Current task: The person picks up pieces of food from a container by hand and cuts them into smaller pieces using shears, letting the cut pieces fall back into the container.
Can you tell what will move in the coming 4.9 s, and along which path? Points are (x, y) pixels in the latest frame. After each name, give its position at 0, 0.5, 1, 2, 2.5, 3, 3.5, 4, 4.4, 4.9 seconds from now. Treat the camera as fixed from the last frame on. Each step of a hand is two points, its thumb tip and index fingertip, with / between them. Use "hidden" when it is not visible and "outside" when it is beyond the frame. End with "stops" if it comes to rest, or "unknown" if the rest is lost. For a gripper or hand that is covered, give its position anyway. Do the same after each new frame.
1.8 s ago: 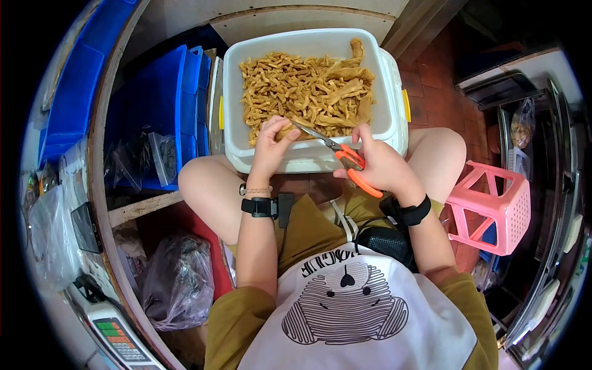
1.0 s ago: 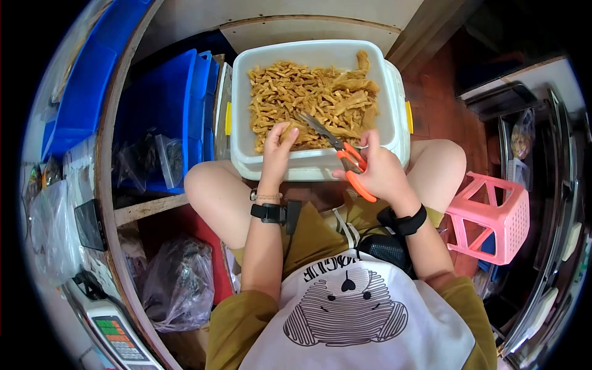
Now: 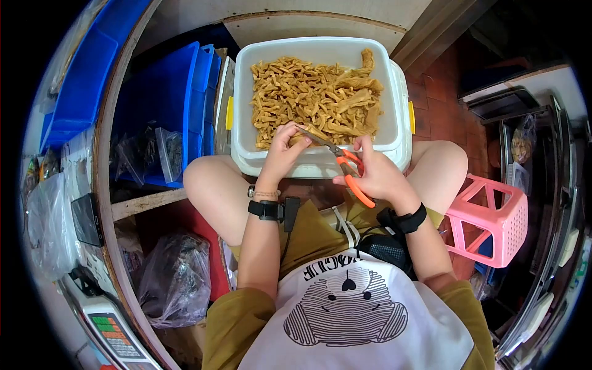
tan strip of dried food: (299, 137) (299, 140) (287, 127) (298, 125) (294, 133) (297, 137) (304, 139) (293, 130) (286, 125) (291, 127)
left hand: (311, 138)/(308, 130) (313, 142)/(309, 135) (297, 121)/(296, 118) (299, 126)/(300, 118) (304, 134)/(306, 128) (308, 138)/(308, 132) (311, 142)/(310, 137) (301, 130)/(299, 125) (289, 124)/(292, 115) (297, 128)/(299, 121)

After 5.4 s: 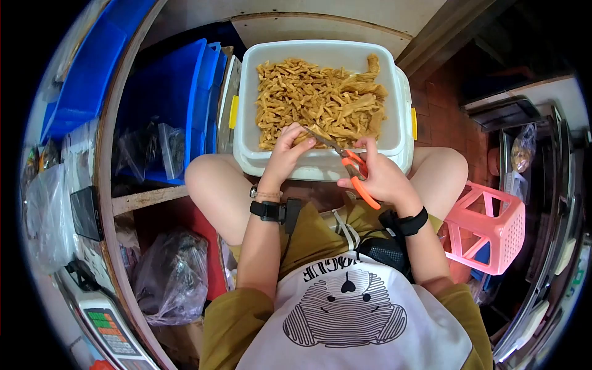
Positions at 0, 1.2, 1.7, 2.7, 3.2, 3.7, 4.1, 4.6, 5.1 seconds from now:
tan strip of dried food: (302, 137) (300, 131) (294, 126) (294, 136) (303, 133) (293, 126) (304, 141) (293, 132) (299, 142)
left hand: (314, 139)/(313, 134) (309, 132)/(306, 129) (298, 128)/(303, 116) (307, 133)/(301, 132) (314, 136)/(309, 133) (298, 127)/(300, 118) (318, 139)/(316, 136) (302, 129)/(304, 126) (314, 143)/(307, 137)
right hand: (339, 181)/(359, 144) (334, 175)/(359, 152) (340, 183)/(365, 151) (337, 180)/(362, 153) (337, 175)/(360, 152) (340, 181)/(366, 147) (336, 182)/(356, 146) (333, 180)/(358, 156) (337, 180)/(362, 155)

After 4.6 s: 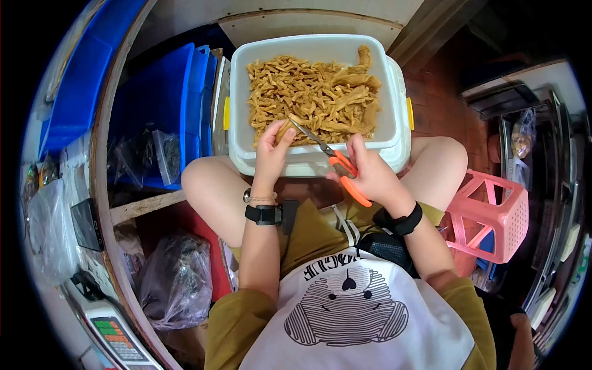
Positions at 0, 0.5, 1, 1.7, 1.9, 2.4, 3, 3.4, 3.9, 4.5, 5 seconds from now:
tan strip of dried food: (284, 129) (291, 140) (281, 124) (294, 132) (283, 125) (297, 139) (278, 122) (289, 125) (296, 136) (297, 145) (288, 130)
left hand: (293, 126)/(295, 122) (306, 139)/(299, 134) (279, 122)/(283, 114) (299, 128)/(305, 126) (290, 123)/(294, 120) (305, 138)/(309, 140) (282, 123)/(281, 114) (290, 123)/(286, 116) (308, 134)/(297, 125) (310, 145)/(301, 135) (297, 132)/(286, 121)
right hand: (327, 176)/(352, 150) (331, 176)/(356, 149) (331, 176)/(357, 140) (327, 179)/(352, 149) (321, 179)/(349, 152) (324, 181)/(349, 147) (332, 172)/(360, 139) (330, 179)/(353, 144) (328, 178)/(351, 149) (328, 182)/(351, 154) (330, 170)/(357, 145)

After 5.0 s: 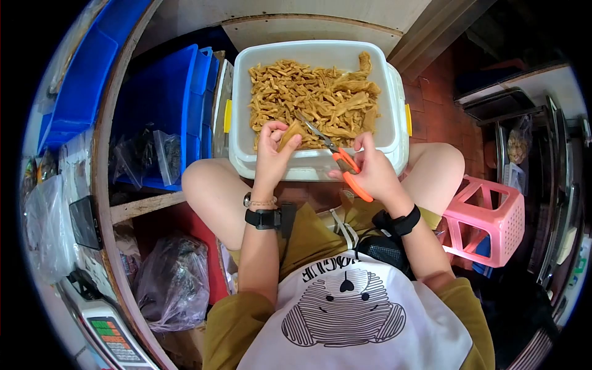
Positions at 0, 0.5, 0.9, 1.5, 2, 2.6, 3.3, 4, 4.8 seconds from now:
tan strip of dried food: (290, 134) (295, 129) (300, 140) (297, 145) (288, 131) (293, 127) (302, 133) (290, 139) (279, 125)
left hand: (299, 136)/(288, 125) (292, 130)/(287, 123) (309, 137)/(302, 128) (311, 143)/(295, 128) (294, 131)/(283, 123) (295, 129)/(278, 125) (306, 133)/(289, 129) (298, 133)/(280, 131) (278, 128)/(264, 126)

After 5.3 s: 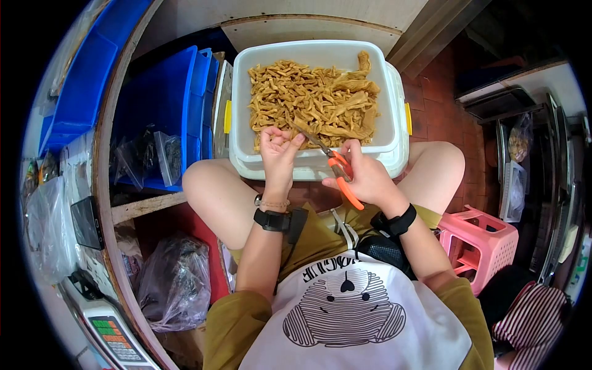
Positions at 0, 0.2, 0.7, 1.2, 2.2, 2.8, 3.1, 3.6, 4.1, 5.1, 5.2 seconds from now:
tan strip of dried food: (297, 130) (298, 137) (308, 144) (297, 135) (310, 142) (288, 135) (297, 140) (285, 126) (293, 129) stops
left hand: (301, 133)/(281, 127) (305, 135)/(286, 125) (308, 143)/(282, 132) (299, 137)/(277, 130) (311, 143)/(294, 131) (294, 134)/(275, 128) (300, 139)/(291, 131) (287, 130)/(266, 125) (292, 134)/(272, 127) stops
right hand: (324, 181)/(347, 151) (326, 181)/(350, 154) (325, 183)/(353, 157) (325, 171)/(354, 149) (327, 180)/(351, 149) (330, 178)/(354, 151) (327, 179)/(353, 152) (333, 175)/(359, 147) (332, 183)/(352, 150) (323, 182)/(351, 156) (324, 181)/(352, 155)

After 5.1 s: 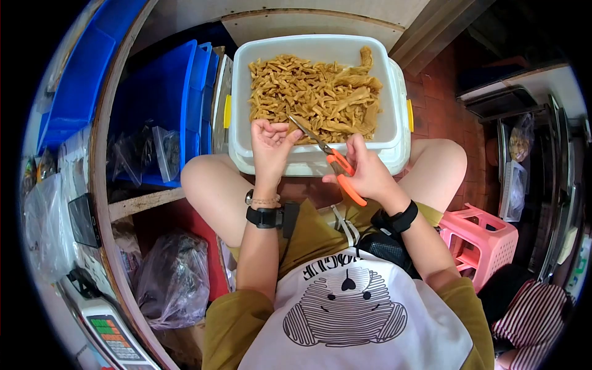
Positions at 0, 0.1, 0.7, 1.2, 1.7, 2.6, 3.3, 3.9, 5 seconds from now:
orange-handled shears: (330, 154) (331, 152) (333, 153) (336, 147) (332, 153) (330, 151) (336, 154) (334, 153) (303, 129)
tan strip of dried food: (294, 129) (291, 127) (300, 132) (300, 130) (282, 120) (290, 126) (309, 134) hidden (295, 123)
left hand: (298, 131)/(275, 124) (295, 128)/(274, 122) (304, 132)/(283, 127) (304, 132)/(286, 125) (284, 124)/(266, 125) (291, 124)/(286, 123) (311, 135)/(309, 140) (305, 134)/(303, 134) (289, 123)/(295, 120)
right hand: (325, 179)/(353, 152) (325, 178)/(354, 151) (327, 179)/(350, 152) (326, 166)/(352, 144) (328, 179)/(351, 147) (325, 177)/(350, 148) (330, 179)/(350, 151) (331, 176)/(354, 149) unknown

